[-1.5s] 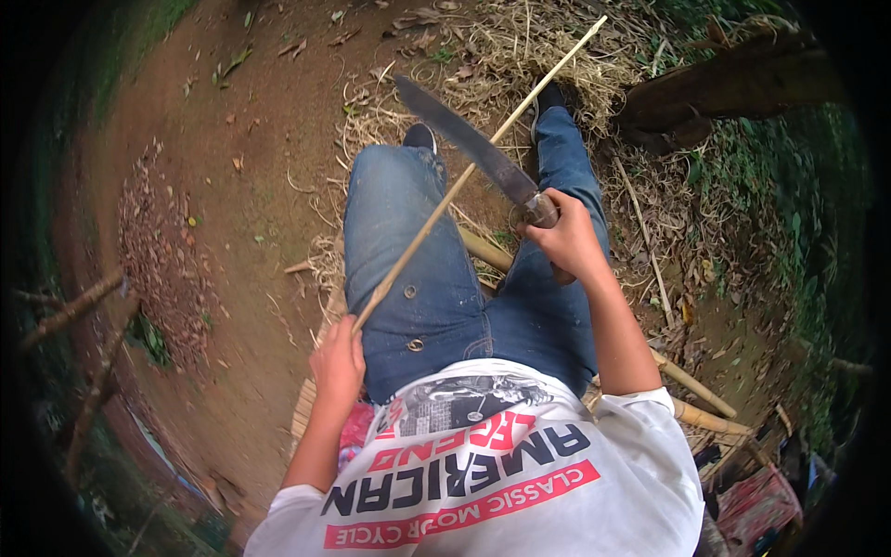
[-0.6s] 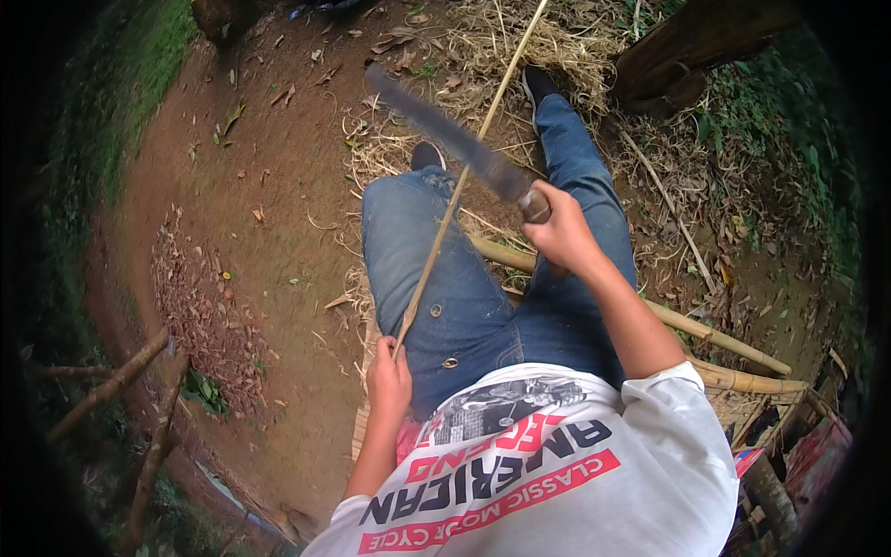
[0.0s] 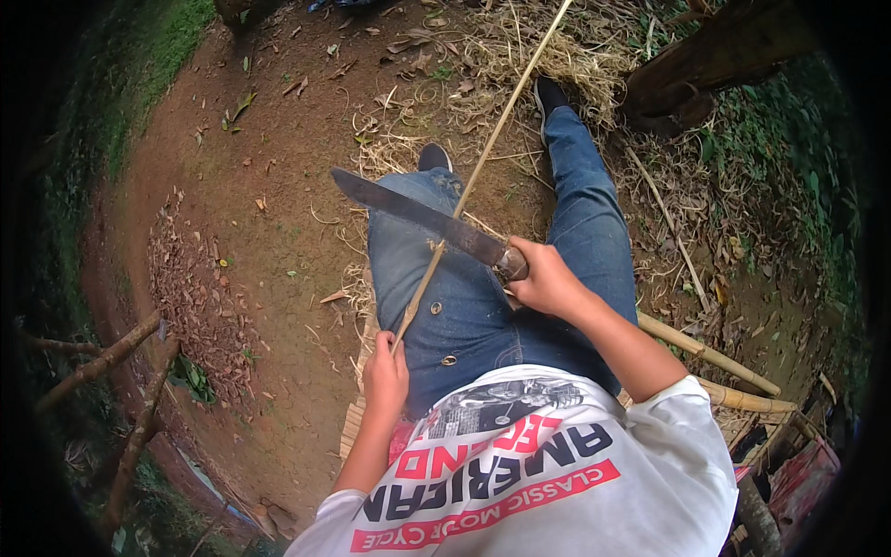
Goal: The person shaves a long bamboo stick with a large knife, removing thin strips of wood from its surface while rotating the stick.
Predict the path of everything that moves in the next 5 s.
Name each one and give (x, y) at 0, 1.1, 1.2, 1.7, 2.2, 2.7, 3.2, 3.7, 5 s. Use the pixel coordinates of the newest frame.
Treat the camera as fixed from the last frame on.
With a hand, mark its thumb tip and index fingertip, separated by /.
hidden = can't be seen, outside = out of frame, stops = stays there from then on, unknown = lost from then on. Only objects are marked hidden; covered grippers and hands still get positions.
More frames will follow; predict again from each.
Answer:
large knife with wooden handle: (452, 230) (451, 237) (434, 273) (434, 269) (458, 188) (444, 221) (433, 255) (420, 268) (422, 267)
long bamboo stick: (477, 168) (471, 184) (470, 184) (457, 182) (438, 186) (425, 183) (427, 186) (427, 187) (424, 194)
left hand: (400, 343)/(392, 338) (403, 337)/(396, 334) (400, 340)/(393, 335) (399, 335)/(395, 333) (399, 329)/(395, 332) (397, 326)/(396, 330) (398, 324)/(397, 326) (400, 322)/(399, 324) (403, 319)/(401, 313)
right hand: (515, 278)/(509, 258) (509, 286)/(503, 264) (497, 305)/(483, 278) (503, 298)/(492, 276) (502, 270)/(494, 247) (496, 283)/(488, 265) (493, 311)/(481, 295) (491, 318)/(474, 305) (481, 295)/(468, 278)

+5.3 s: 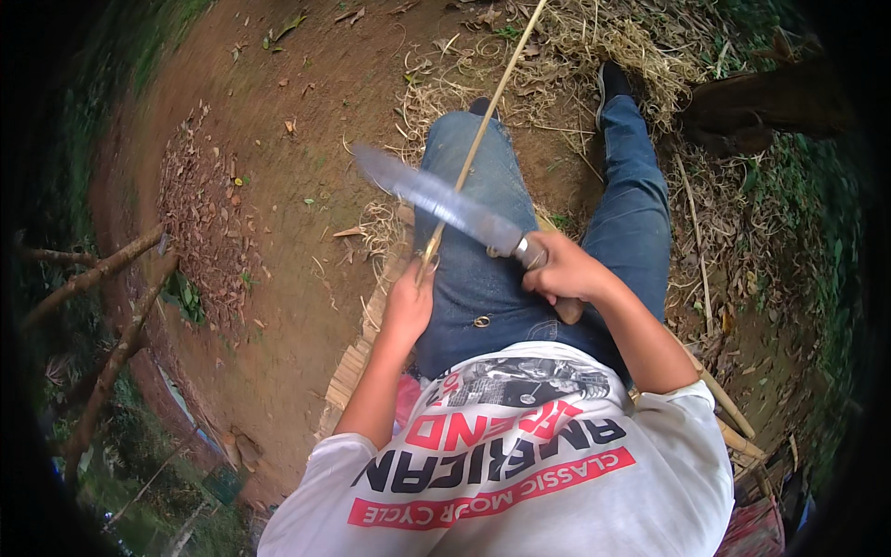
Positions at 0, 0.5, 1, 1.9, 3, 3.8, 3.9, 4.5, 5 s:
large knife with wooden handle: (471, 219) (463, 235) (470, 237) (614, 147) (470, 234) (634, 122) (639, 124) (607, 135) (643, 130)
long bamboo stick: (477, 139) (481, 142) (476, 142) (517, 97) (550, 181) (562, 166) (565, 169) (558, 177) (559, 184)
left hand: (429, 268)/(427, 262) (431, 268)/(426, 263) (430, 268)/(427, 264) (399, 266)/(384, 275) (419, 321)/(411, 305) (422, 315)/(415, 318) (424, 312)/(414, 313) (429, 311)/(421, 307) (430, 312)/(424, 309)
right hand: (528, 285)/(512, 266) (534, 271)/(522, 246) (536, 280)/(526, 252) (580, 229)/(595, 220) (527, 275)/(535, 251) (646, 153)/(632, 170) (649, 156)/(636, 174) (628, 181)/(631, 207) (648, 166)/(652, 191)

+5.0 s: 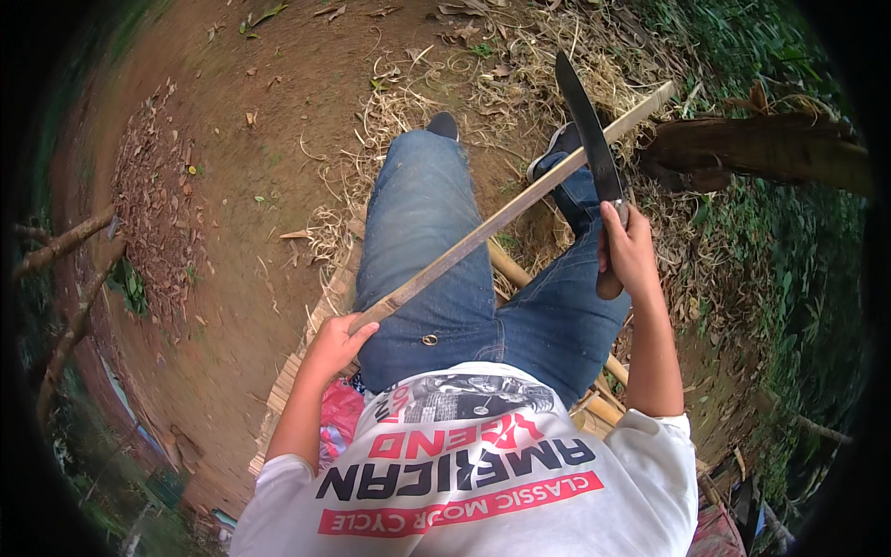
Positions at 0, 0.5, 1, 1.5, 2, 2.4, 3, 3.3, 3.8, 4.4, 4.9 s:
large knife with wooden handle: (603, 167) (603, 160) (569, 179) (585, 172) (576, 197) (591, 183) (540, 213) (515, 229) (532, 210) (441, 289) (492, 217)
long bamboo stick: (512, 209) (513, 202) (512, 209) (507, 212) (509, 216) (510, 201) (501, 207) (493, 208) (494, 195) (486, 191) (480, 190)
right hand: (604, 202)/(604, 225) (610, 195)/(609, 217) (593, 211)/(594, 234) (588, 210)/(589, 235) (597, 234)/(598, 256) (607, 225)/(604, 247) (569, 259)/(573, 278) (538, 278)/(543, 293) (555, 257)/(560, 276) (490, 318)/(503, 318) (521, 263)/(531, 277)

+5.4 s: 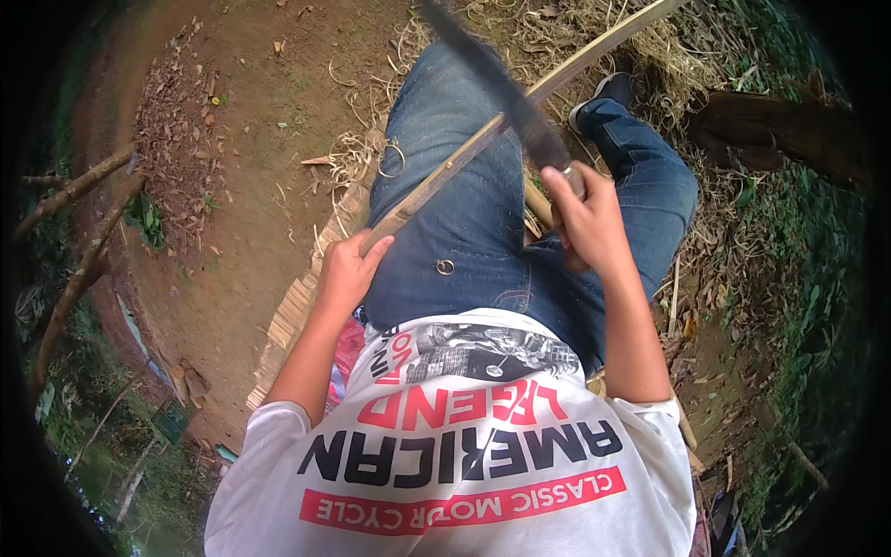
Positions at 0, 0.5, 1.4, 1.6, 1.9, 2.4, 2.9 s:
large knife with wooden handle: (525, 120) (457, 159) (583, 89) (532, 105) (542, 99) (515, 119) (566, 102)
long bamboo stick: (510, 117) (511, 115) (542, 99) (529, 103) stops
right hand: (539, 176)/(553, 202) (487, 214)/(512, 222) (584, 146)/(587, 172) (543, 169)/(554, 184) (550, 160)/(561, 183) (547, 176)/(564, 199) (561, 152)/(567, 176)

